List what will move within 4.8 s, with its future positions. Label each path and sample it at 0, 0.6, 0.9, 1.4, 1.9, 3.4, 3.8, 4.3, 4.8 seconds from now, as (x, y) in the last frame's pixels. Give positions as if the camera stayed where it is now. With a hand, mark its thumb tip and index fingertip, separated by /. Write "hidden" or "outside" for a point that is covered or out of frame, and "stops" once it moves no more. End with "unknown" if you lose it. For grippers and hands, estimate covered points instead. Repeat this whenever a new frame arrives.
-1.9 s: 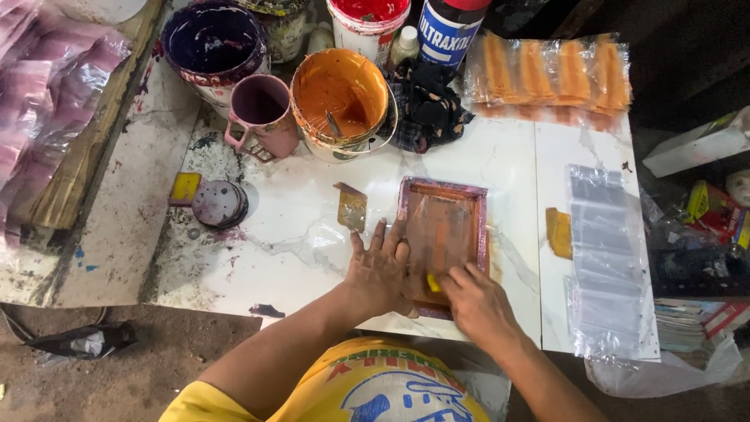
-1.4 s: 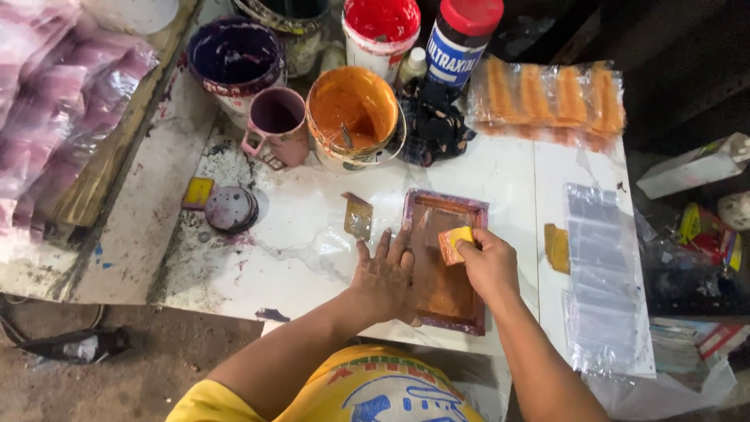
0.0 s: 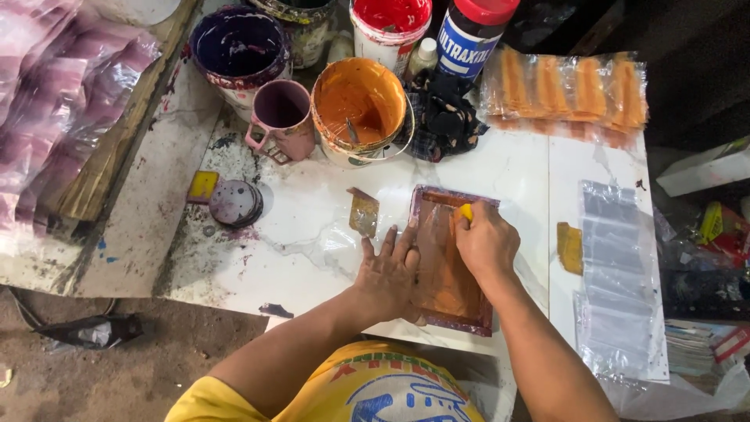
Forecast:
small yellow squeegee: (465, 213) (446, 210) (432, 202) (420, 277) (418, 302) (433, 309) (467, 238) (462, 213) (462, 213)
left hand: (424, 324)/(412, 255) (421, 323)/(412, 248) (421, 321)/(420, 229) (422, 325)/(418, 232) (427, 328)/(418, 232) (422, 332)/(419, 244) stops
right hand: (463, 219)/(472, 217) (451, 216)/(456, 215) (436, 206)/(441, 208) (428, 279)/(431, 282) (436, 298)/(434, 305) (443, 306)/(442, 313) (468, 241)/(475, 241) (470, 219)/(468, 215) (467, 218)/(471, 211)

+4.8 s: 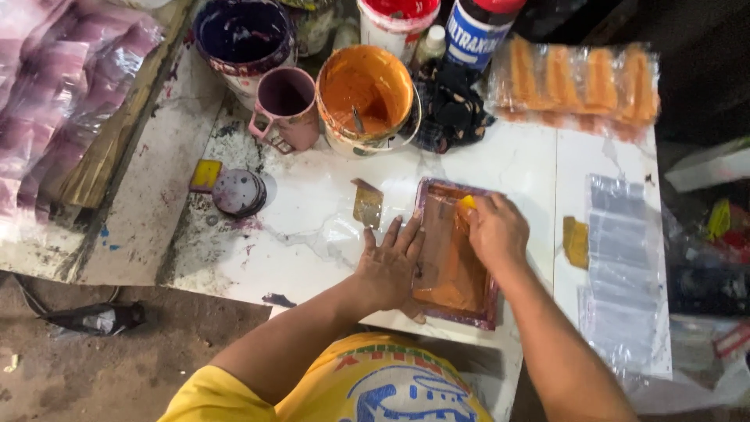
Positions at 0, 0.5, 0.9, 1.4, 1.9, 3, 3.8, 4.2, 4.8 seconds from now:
small yellow squeegee: (465, 206) (468, 206) (477, 205) (467, 241) (452, 299) (462, 206) (445, 290) (473, 219) (463, 211)
right hand: (470, 211)/(474, 204) (473, 213)/(474, 209) (482, 211)/(486, 213) (474, 248)/(477, 251) (466, 307)/(461, 308) (463, 214)/(468, 208) (455, 305)/(452, 297) (473, 223)/(479, 222) (464, 218)/(472, 219)

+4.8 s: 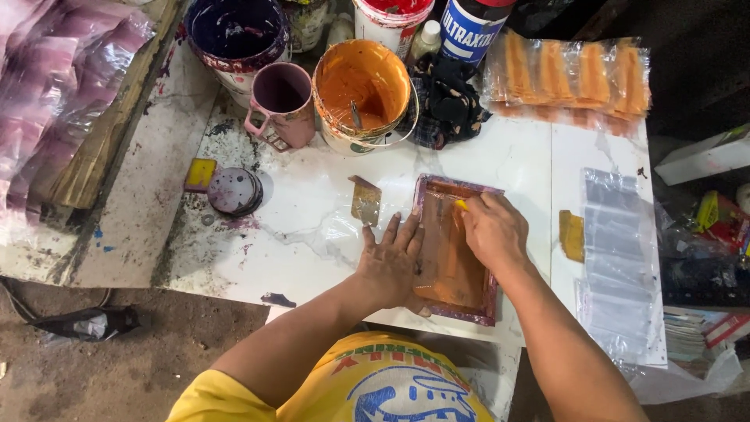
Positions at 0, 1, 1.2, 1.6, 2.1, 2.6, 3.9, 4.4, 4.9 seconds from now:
small yellow squeegee: (461, 206) (429, 232) (425, 283) (436, 303) (468, 268) (461, 224) (475, 219) (477, 202) (437, 197)
right hand: (462, 213)/(470, 214) (432, 232)/(429, 233) (439, 288)/(439, 288) (450, 299)/(446, 299) (474, 275)/(463, 282) (466, 228)/(466, 221) (477, 226)/(483, 220) (476, 207)/(482, 206) (445, 203)/(448, 202)

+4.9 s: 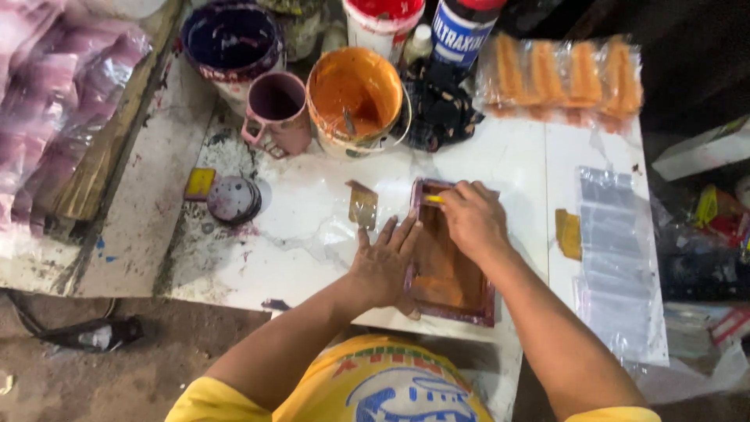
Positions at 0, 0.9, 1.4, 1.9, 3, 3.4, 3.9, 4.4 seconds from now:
small yellow squeegee: (435, 199) (447, 291) (454, 203) (441, 297) (463, 200) (451, 217) (442, 293) (475, 243)
right hand: (443, 205)/(445, 204) (456, 292)/(452, 293) (458, 208)/(459, 207) (455, 303)/(442, 290) (470, 208)/(475, 205) (456, 221)/(455, 223) (447, 300)/(444, 289) (478, 244)/(476, 243)

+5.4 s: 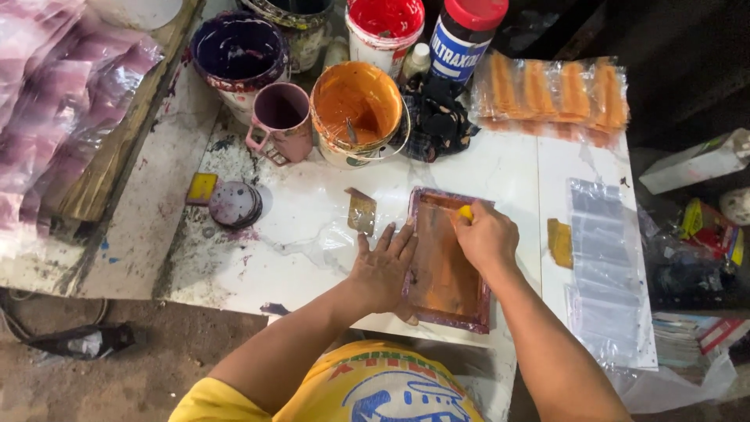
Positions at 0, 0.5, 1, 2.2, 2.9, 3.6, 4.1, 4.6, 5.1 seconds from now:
small yellow squeegee: (464, 213) (450, 203) (441, 283) (448, 315) (448, 315) (448, 315) (458, 318) (524, 332) (430, 313)
purple-edged screen printing frame: (450, 259) (450, 259) (450, 259) (450, 259) (450, 259) (447, 262) (452, 260) (531, 262) (413, 252)
left hand: (420, 321)/(414, 240) (422, 321)/(416, 241) (415, 321)/(415, 241) (405, 249)/(388, 241) (379, 249)/(376, 223) (408, 251)/(404, 207) (401, 246)/(401, 205) (400, 257)/(406, 223) (380, 287)/(365, 255)
right hand: (462, 219)/(471, 223) (464, 206)/(460, 207) (454, 293)/(452, 291) (497, 291)/(501, 277) (508, 284)/(519, 267) (471, 316)/(484, 289) (482, 316)/(491, 286) (539, 329)/(554, 306) (454, 300)/(464, 278)

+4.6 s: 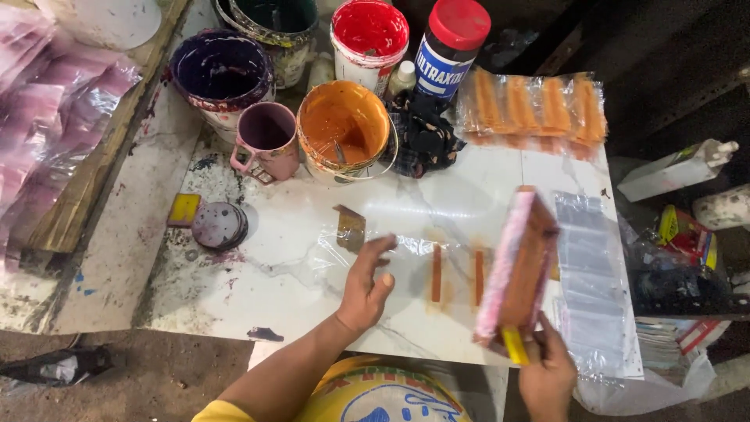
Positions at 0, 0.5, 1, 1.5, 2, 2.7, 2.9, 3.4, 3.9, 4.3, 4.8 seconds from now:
small yellow squeegee: (513, 343) (419, 331) (400, 331) (397, 318) stops
purple-edged screen printing frame: (517, 272) (401, 268) (391, 271) (391, 263) stops
left hand: (388, 275)/(393, 239) (369, 305)/(353, 272) (351, 295)/(346, 281) (348, 282)/(346, 274) (344, 282)/(342, 265) (347, 283)/(349, 267) (347, 284)/(350, 269) (345, 281)/(341, 259) stops
right hand: (527, 338)/(541, 315) (443, 315)/(452, 292) (428, 320)/(437, 298) (422, 316)/(434, 291) (418, 316)/(431, 293) (421, 314)/(433, 290) (422, 312)/(433, 289) (423, 311)/(434, 288) (429, 310)/(438, 288) stops

